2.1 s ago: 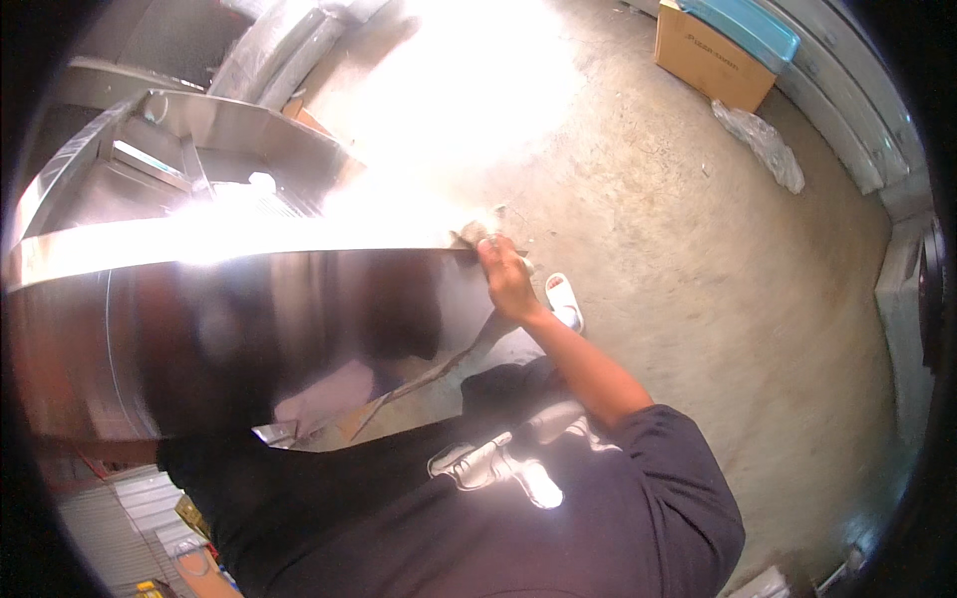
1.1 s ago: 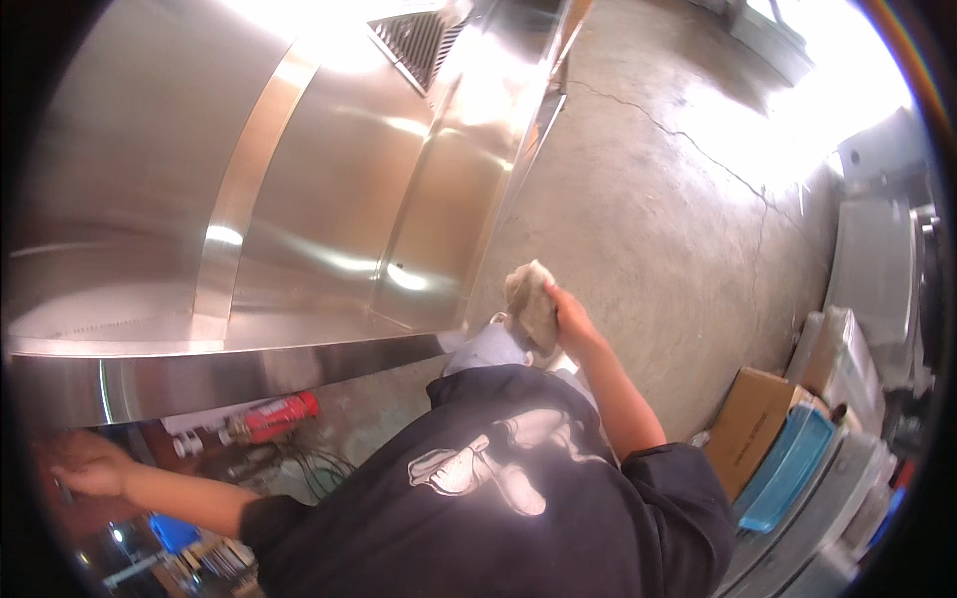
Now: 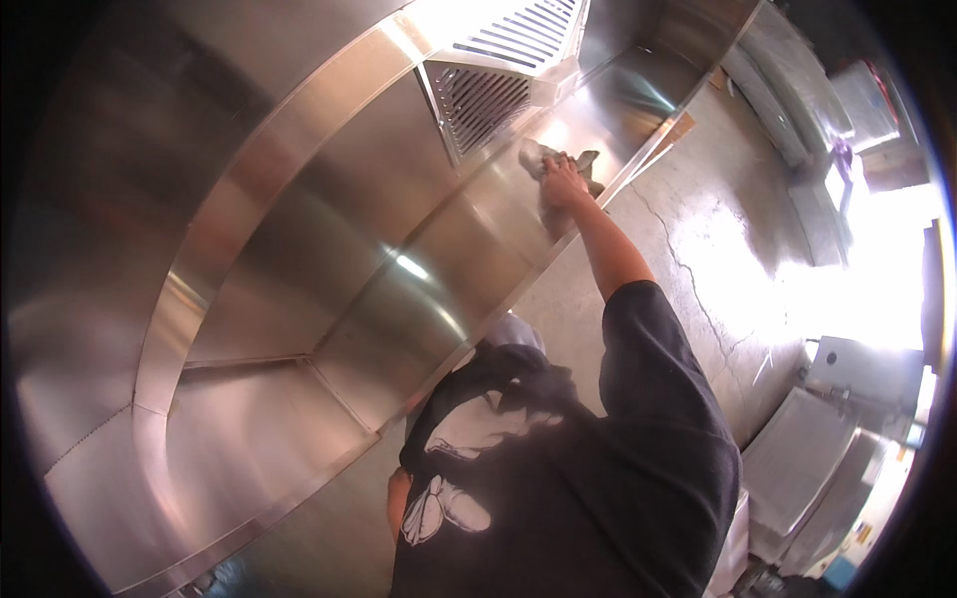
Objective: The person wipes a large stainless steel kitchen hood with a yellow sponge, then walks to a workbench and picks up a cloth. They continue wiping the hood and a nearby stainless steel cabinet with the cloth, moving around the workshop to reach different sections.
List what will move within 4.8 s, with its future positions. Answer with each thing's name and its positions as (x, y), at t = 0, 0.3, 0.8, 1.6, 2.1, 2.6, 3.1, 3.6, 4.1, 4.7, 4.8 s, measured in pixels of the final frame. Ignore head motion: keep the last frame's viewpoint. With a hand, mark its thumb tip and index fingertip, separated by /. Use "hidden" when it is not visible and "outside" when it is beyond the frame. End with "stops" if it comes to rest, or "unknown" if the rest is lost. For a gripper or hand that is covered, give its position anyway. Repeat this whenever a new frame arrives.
off-white cleaning cloth: (553, 163) (459, 270) (518, 165) (473, 312) (519, 212) (446, 364) (424, 393) (387, 413) (385, 413) (399, 404) (391, 410)
left hand: (402, 466)/(405, 470) (438, 426)/(437, 418) (508, 418)/(499, 409) (622, 384)/(612, 380) (636, 362)/(627, 359) (645, 382)/(636, 375) (604, 446)/(598, 435) (608, 441)/(604, 430) (550, 506)/(550, 496) (515, 506)/(513, 497) (509, 507)/(507, 498)
right hand: (541, 187)/(542, 164) (479, 269)/(460, 261) (525, 188)/(508, 181) (495, 289)/(482, 297) (536, 205)/(528, 208) (470, 356)/(456, 372) (409, 379)/(398, 378) (399, 420)/(376, 409) (401, 420)/(383, 418) (413, 406)/(392, 399) (408, 411)/(386, 403)

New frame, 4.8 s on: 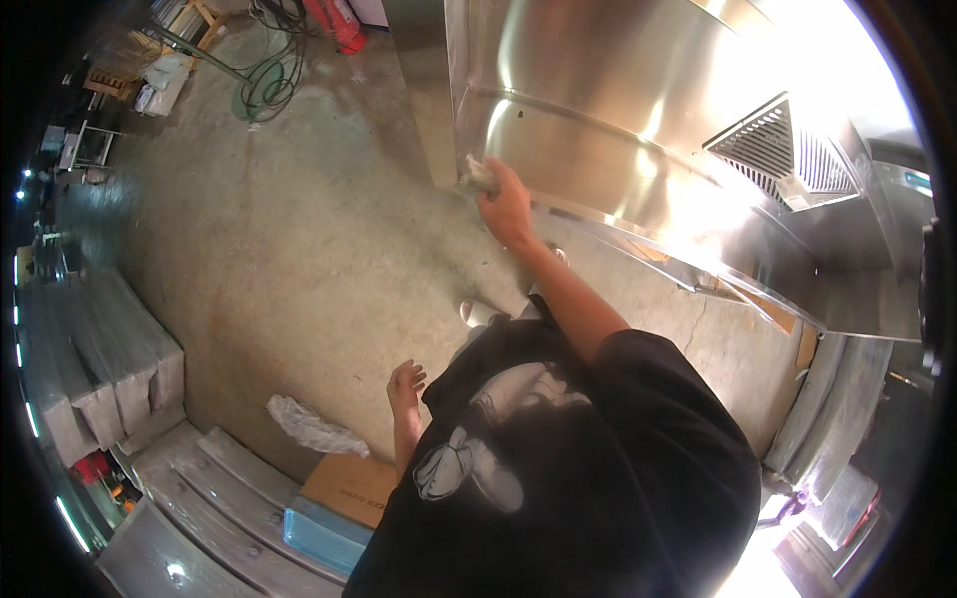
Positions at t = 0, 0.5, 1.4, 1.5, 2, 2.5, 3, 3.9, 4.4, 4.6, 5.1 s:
off-white cleaning cloth: (480, 176) (473, 183) (476, 232) (478, 222) (468, 202) (496, 13) outside outside outside outside outside
left hand: (407, 366)/(410, 359) (393, 354)/(398, 347) (397, 354)/(403, 349) (397, 355)/(402, 351) (394, 338)/(398, 335) (425, 313)/(428, 310) (441, 341)/(432, 332) (428, 327)/(424, 320) (429, 302)/(431, 298) (437, 307)/(438, 305) (437, 303)/(440, 300)
right hand: (487, 194)/(485, 168) (474, 205)/(464, 180) (483, 232)/(476, 210) (487, 214)/(486, 191) (471, 200)/(469, 181) (507, 6)/outside outside outside outside outside outside

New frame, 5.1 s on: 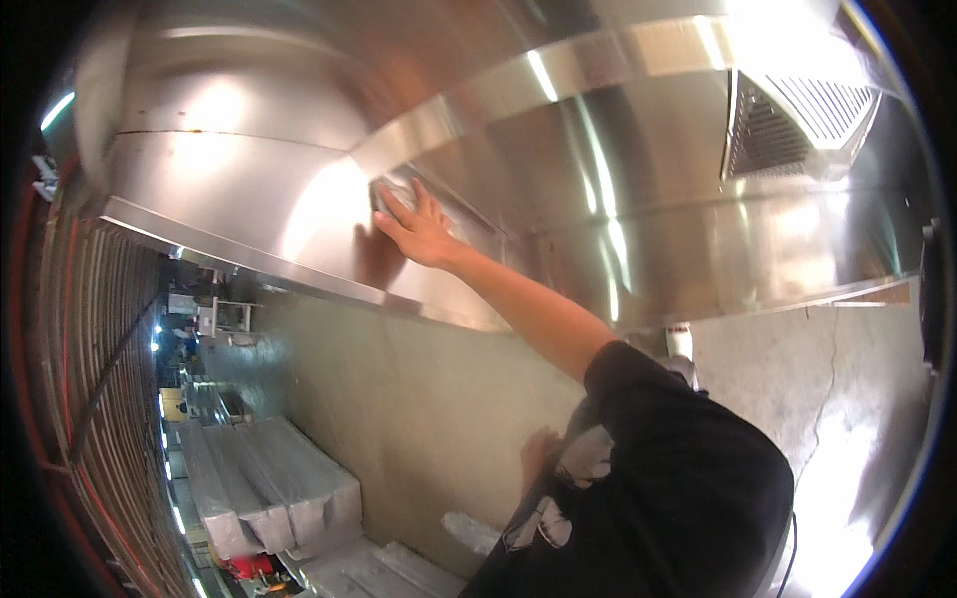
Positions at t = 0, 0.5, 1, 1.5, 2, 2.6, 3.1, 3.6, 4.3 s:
off-white cleaning cloth: (401, 200) (401, 195) (397, 197) (397, 193) (478, 193) (518, 188) (530, 191) (553, 140) (779, 354)
left hand: (540, 430)/(547, 426) (467, 380)/(444, 369) (343, 250)/(269, 281) (325, 269)/(257, 291) (326, 262)/(253, 281) (339, 255)/(264, 278) (339, 254)/(265, 274) (337, 257)/(272, 269) (325, 256)/(269, 266)
right hand: (373, 218)/(384, 188) (374, 214)/(388, 185) (364, 221)/(386, 181) (360, 210)/(377, 175) (456, 212)/(448, 184) (500, 203)/(462, 190) (506, 201)/(472, 191) (537, 158)/(504, 137) (792, 303)/(783, 304)

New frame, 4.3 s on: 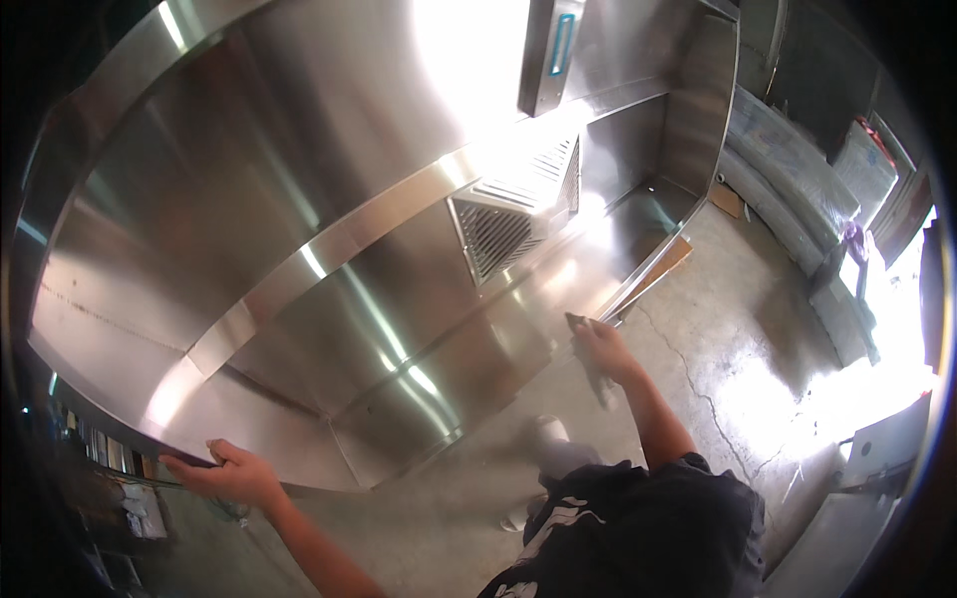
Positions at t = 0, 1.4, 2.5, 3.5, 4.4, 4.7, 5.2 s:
off-white cleaning cloth: (592, 363) (472, 114) (565, 8) (665, 29) (644, 210) (638, 216) (573, 248)
left hand: (203, 442)/(161, 453) (424, 420)/(394, 416) (562, 321)/(543, 312) (566, 291)/(540, 284) (598, 282)/(586, 274) (610, 296)/(598, 287) (611, 308)/(599, 299)
right hand: (575, 325)/(571, 333) (442, 143)/(453, 110) (565, 21)/outside (685, 15)/(690, 10) (644, 190)/(657, 187) (625, 208)/(631, 198) (575, 249)/(568, 247)

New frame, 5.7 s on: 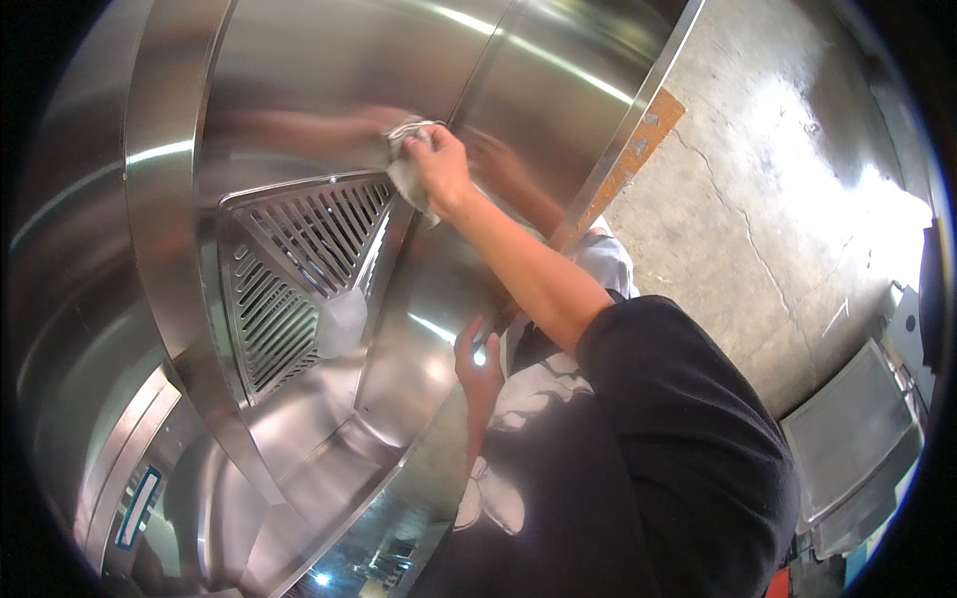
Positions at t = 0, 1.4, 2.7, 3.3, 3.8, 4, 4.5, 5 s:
off-white cleaning cloth: (410, 164) (330, 134) (626, 22) (552, 178) (605, 269) (712, 269) (820, 125) outside
left hand: (493, 337)/(479, 320) (485, 335)/(473, 319) (500, 339)/(489, 318) (493, 363)/(481, 348) (530, 379)/(521, 366) (567, 350)/(561, 337) (743, 181)/(729, 164) (751, 58)/(719, 52)
right hand: (411, 137)/(409, 134) (275, 157)/(267, 125) outside (548, 229)/(534, 210) (619, 269)/(607, 264) (732, 263)/(720, 258) (825, 102)/(816, 99) outside

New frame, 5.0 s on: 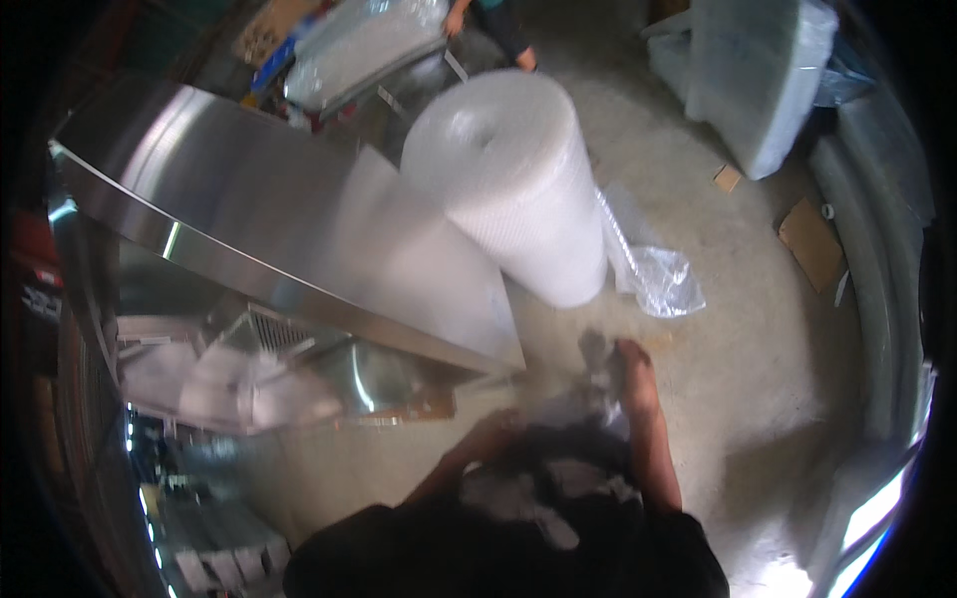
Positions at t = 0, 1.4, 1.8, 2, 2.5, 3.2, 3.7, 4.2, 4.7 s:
off-white cleaning cloth: (601, 363) (445, 202) (528, 90) (530, 112) (688, 74) (719, 37) (671, 33) (630, 26) hidden
large bubble wrap roll: (511, 182) (511, 182) (497, 189) (505, 212) (616, 137) (668, 116) (652, 108) (621, 106) hidden
left hand: (523, 427)/(519, 408) (596, 398)/(593, 390) (506, 235)/(517, 242) (501, 217)/(519, 233) (620, 85)/(618, 96) (634, 65)/(637, 73) (610, 86)/(606, 100) (596, 68)/(596, 86) (403, 133)/(412, 140)
right hand: (624, 343)/(611, 340) (414, 188)/(413, 186) (502, 69)/(499, 74) (504, 89)/(506, 100) (656, 58)/(651, 64) (670, 18)/(675, 23) (662, 3)/(662, 11) (620, 2)/(621, 14) (489, 58)/(495, 61)

